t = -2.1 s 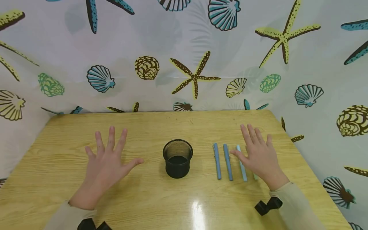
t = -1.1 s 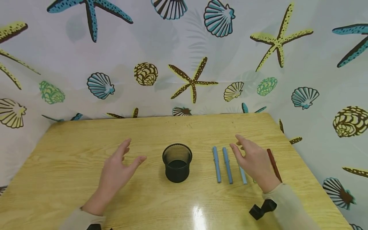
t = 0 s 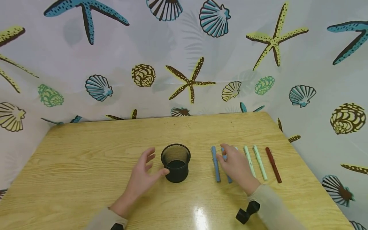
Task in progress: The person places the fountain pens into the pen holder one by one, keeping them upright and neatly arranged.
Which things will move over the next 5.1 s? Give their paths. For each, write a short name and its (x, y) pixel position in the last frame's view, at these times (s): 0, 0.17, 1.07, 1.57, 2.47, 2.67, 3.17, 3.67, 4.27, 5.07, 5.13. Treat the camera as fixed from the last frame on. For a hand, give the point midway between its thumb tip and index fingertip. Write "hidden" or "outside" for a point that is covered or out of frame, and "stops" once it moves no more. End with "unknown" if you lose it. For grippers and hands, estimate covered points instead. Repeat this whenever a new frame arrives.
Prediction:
blue fountain pen: (216, 164) (216, 164) (216, 164) (215, 162) (215, 160) (214, 159) (212, 153) (210, 151) (210, 150) (206, 145) (205, 144)
left hand: (155, 154) (157, 154) (163, 158) (164, 157) stops
right hand: (205, 147) (204, 148) (202, 155) (202, 158) (203, 158) (202, 155) (201, 151) (198, 149) (198, 146) (194, 141) (193, 141)

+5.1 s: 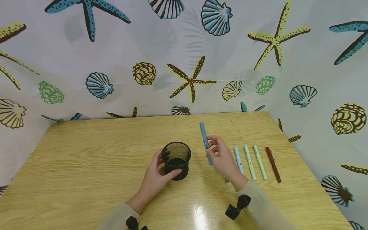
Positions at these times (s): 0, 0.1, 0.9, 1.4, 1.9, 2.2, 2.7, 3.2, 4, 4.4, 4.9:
blue fountain pen: (206, 144) (205, 143) (199, 133) (194, 131) (189, 133) (188, 134) (185, 135) (180, 138) (176, 144) (177, 146) (175, 147)
right hand: (194, 140) (194, 139) (188, 132) (184, 131) (180, 132) (179, 132) (177, 132) (172, 136) (170, 141) (169, 144) (167, 144)

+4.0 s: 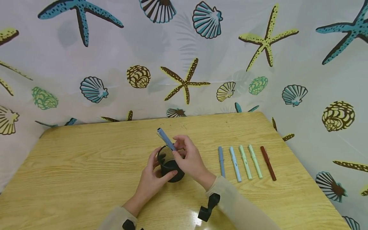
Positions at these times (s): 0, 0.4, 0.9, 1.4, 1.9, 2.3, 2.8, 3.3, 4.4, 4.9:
blue fountain pen: (171, 145) (172, 148) (170, 149) (165, 151) (165, 160) (168, 160) stops
right hand: (165, 142) (164, 145) (162, 146) (157, 148) (158, 147) (162, 143) (169, 139) (177, 139) (194, 140) (199, 142)

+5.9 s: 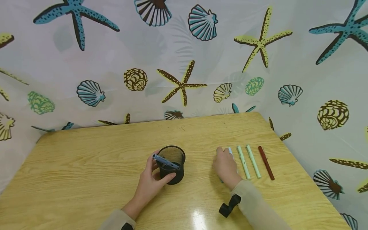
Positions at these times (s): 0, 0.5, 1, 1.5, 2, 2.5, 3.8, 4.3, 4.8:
blue fountain pen: (220, 165) (219, 160) (218, 156) (215, 154) (212, 152) (210, 150) (198, 140) (193, 136) (184, 140)
right hand: (203, 152) (204, 153) (204, 152) (201, 148) (198, 145) (196, 143) (186, 133) (182, 130) (174, 134)

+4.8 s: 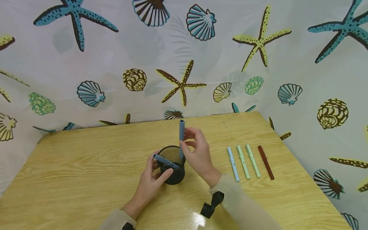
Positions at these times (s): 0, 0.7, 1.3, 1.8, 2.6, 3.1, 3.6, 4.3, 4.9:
blue fountain pen: (182, 139) (178, 145) (180, 147) (181, 150) (173, 159) stops
right hand: (173, 133) (170, 139) (172, 140) (172, 143) (176, 143) (184, 142) (192, 141) (202, 140) (210, 138)

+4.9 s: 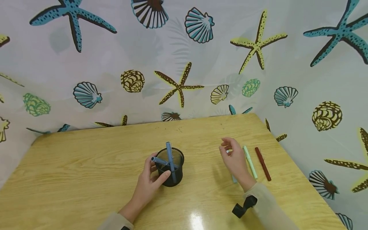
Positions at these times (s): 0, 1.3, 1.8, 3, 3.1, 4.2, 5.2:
light blue fountain pen: (234, 179) (228, 162) (229, 164) (226, 157) (228, 158) (220, 151) (211, 147)
right hand: (208, 140) (212, 148) (214, 153) (213, 153) (213, 152) (205, 146) (196, 142)

